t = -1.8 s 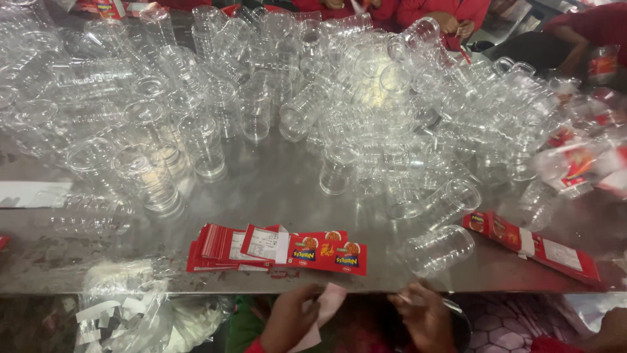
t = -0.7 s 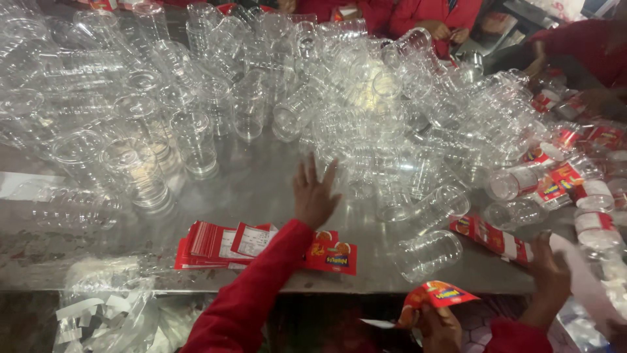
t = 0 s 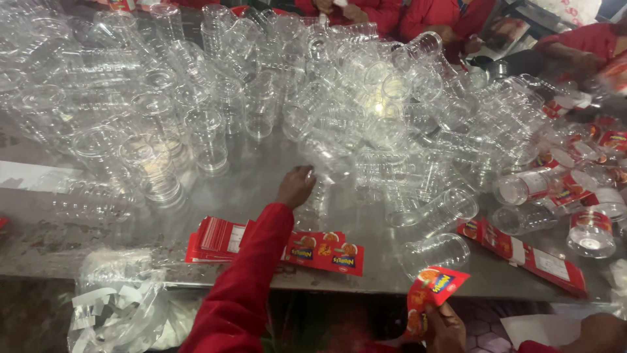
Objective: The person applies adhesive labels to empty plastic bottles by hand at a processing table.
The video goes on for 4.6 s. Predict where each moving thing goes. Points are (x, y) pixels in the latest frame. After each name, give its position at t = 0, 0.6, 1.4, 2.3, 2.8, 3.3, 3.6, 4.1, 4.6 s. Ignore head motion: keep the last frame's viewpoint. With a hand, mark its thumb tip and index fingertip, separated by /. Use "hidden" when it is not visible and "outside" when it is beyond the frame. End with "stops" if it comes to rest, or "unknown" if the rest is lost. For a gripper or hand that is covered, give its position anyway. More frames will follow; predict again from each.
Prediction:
clear plastic bottle: (312, 201) (337, 237) (328, 318) (331, 246) (348, 275) (360, 279) (316, 285) hidden hidden
red adhesive label: (431, 294) (427, 296) (331, 317) (334, 258) (349, 279) (363, 281) (316, 288) hidden hidden
red adhesive label: (312, 252) (312, 252) (312, 252) (312, 252) (312, 252) (312, 252) (312, 252) (323, 237) (363, 319)
left hand: (315, 175)/(310, 165) (331, 210)/(326, 208) (315, 298)/(303, 300) (317, 267)/(313, 255) (336, 290)/(333, 268) (342, 280)/(334, 247) (297, 280)/(298, 267) (245, 305)/(239, 277) (353, 328)/(347, 320)
right hand: (427, 308)/(427, 292) (445, 296)/(445, 290) (358, 304)/(361, 302) (360, 307)/(354, 295) (357, 287)/(362, 283) (352, 305)/(373, 240) (337, 311)/(349, 246) (378, 250)/(376, 244) (364, 316)/(357, 299)

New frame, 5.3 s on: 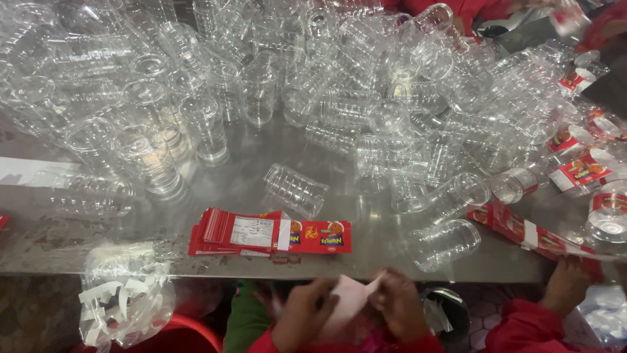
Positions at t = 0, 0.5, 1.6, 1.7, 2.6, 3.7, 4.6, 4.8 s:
clear plastic bottle: (296, 190) (296, 190) (296, 190) (296, 190) (296, 190) (312, 208) (332, 301) (336, 308)
red adhesive label: (348, 301) (319, 283) (342, 317) (342, 318) (389, 321) (464, 286) (333, 303) (337, 306)
left hand: (336, 298)/(335, 281) (277, 254)/(278, 245) (339, 305)/(343, 293) (338, 304)/(346, 295) (379, 317)/(388, 303) (303, 177)/(300, 180) (322, 288)/(317, 288) (330, 287)/(316, 280)
right hand: (377, 294)/(374, 291) (353, 318)/(353, 318) (358, 293)/(356, 285) (348, 302)/(346, 291) (410, 295)/(411, 290) (471, 280)/(467, 272) (365, 294)/(367, 293) (359, 296)/(356, 287)

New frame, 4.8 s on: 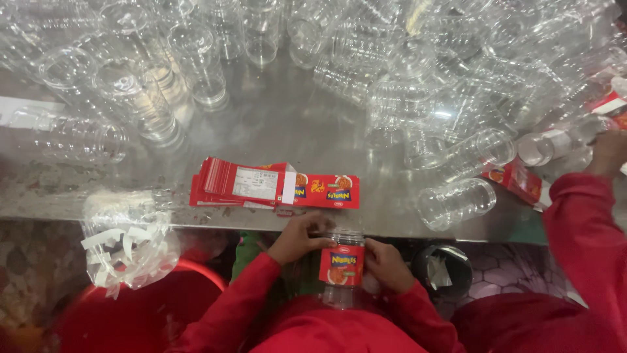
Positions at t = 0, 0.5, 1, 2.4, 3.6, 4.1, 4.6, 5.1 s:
clear plastic bottle: (342, 269) (359, 219) (355, 219) (277, 246) (265, 286) hidden hidden hidden
red adhesive label: (342, 266) (360, 221) (354, 222) (294, 250) (269, 297) hidden hidden hidden
red adhesive label: hidden hidden hidden (323, 258) (411, 240) (394, 248) (364, 263) (382, 254)
left hand: (333, 245)/(319, 237) (315, 206)/(314, 216) (336, 236)/(332, 225) (286, 242)/(274, 244) (279, 285)/(270, 261) (250, 282)/(239, 270) (364, 274)/(373, 257) (371, 268)/(381, 261)
right hand: (362, 254)/(360, 245) (365, 253)/(364, 233) (373, 241)/(372, 230) (356, 250)/(338, 246) (441, 224)/(437, 215) (414, 227)/(411, 223) (381, 250)/(381, 242) (386, 249)/(380, 223)

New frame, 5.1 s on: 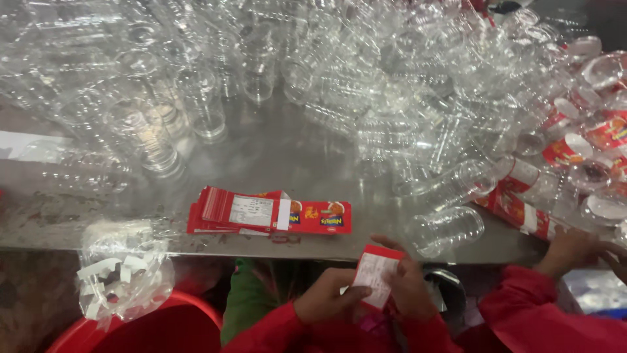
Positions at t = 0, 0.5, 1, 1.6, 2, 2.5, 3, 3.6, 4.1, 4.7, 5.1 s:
red adhesive label: (376, 276) (344, 245) (376, 278) (354, 294) (354, 286) (345, 300) (340, 299) (338, 295) (342, 273) (326, 306) (341, 302)
left hand: (366, 290)/(375, 283) (339, 255)/(346, 251) (368, 306)/(373, 305) (349, 285)/(338, 279) (347, 288)/(349, 272) (343, 287)/(352, 268) (337, 281)/(348, 266) (336, 282)/(343, 267) (332, 271)/(327, 270) (319, 280)/(328, 286) (342, 288)/(345, 273)
right hand: (380, 271)/(374, 245) (400, 250)/(393, 233) (397, 246)/(386, 230) (371, 273)/(373, 238) (367, 270)/(367, 252) (364, 269)/(360, 264) (355, 275)/(353, 266) (353, 271)/(350, 265) (396, 255)/(387, 247) (361, 278)/(356, 282) (351, 278)/(351, 269)

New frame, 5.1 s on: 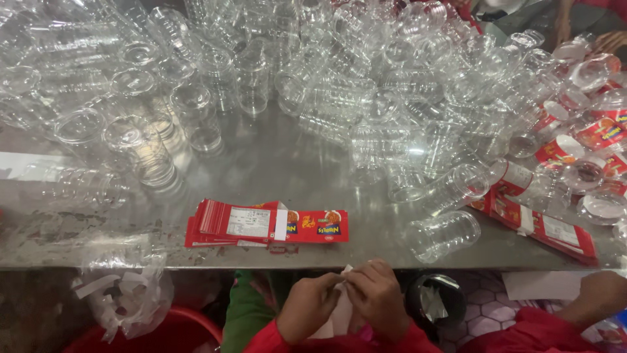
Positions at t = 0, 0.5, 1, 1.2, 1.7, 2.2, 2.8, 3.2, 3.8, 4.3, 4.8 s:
red adhesive label: (340, 309) (339, 310) (323, 287) (321, 286) (394, 343) (451, 290) (450, 285) (392, 292) (336, 297) (338, 268) (341, 234)
clear plastic bottle: (385, 146) (385, 146) (385, 146) (385, 146) (385, 146) (385, 146) (368, 212) (331, 291) (337, 299) (341, 292) (341, 233)
left hand: (341, 294)/(343, 280) (338, 293)/(345, 279) (318, 283)/(322, 261) (315, 285)/(319, 261) (398, 322)/(428, 323) (369, 177)/(351, 148) (358, 211)/(355, 204) (339, 294)/(323, 243) (324, 278)/(313, 276) (323, 244)/(318, 256) (323, 254)/(320, 234)
right hand: (350, 284)/(349, 276) (346, 285)/(345, 277) (416, 267)/(410, 267) (445, 285)/(444, 278) (392, 298)/(386, 296) (448, 289)/(445, 285) (465, 279)/(462, 275) (405, 280)/(403, 283) (362, 282)/(366, 280) (359, 285)/(354, 269) (363, 286)/(357, 261)

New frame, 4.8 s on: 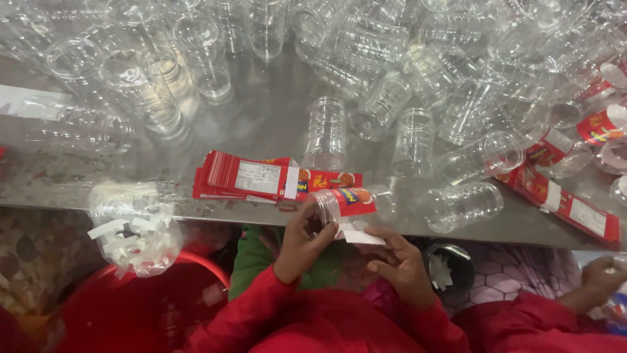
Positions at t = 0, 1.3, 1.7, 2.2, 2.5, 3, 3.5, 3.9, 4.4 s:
red adhesive label: (296, 180) (296, 180) (303, 186) (372, 240) (375, 272) (352, 259) (357, 241) (340, 243) (354, 280)
left hand: (334, 227)/(333, 206) (334, 212)/(337, 191) (328, 205)/(325, 201) (380, 254)/(374, 254) (375, 261)/(371, 254) (349, 249)/(352, 237) (348, 233)/(341, 232) (313, 208)/(311, 197) (363, 269)/(364, 263)
right hand: (373, 262)/(369, 237) (357, 267)/(357, 248) (363, 273)/(360, 254) (404, 257)/(412, 225) (397, 247)/(400, 236) (438, 235)/(431, 236) (440, 272)/(445, 264) (366, 290)/(359, 288) (389, 257)/(391, 246)

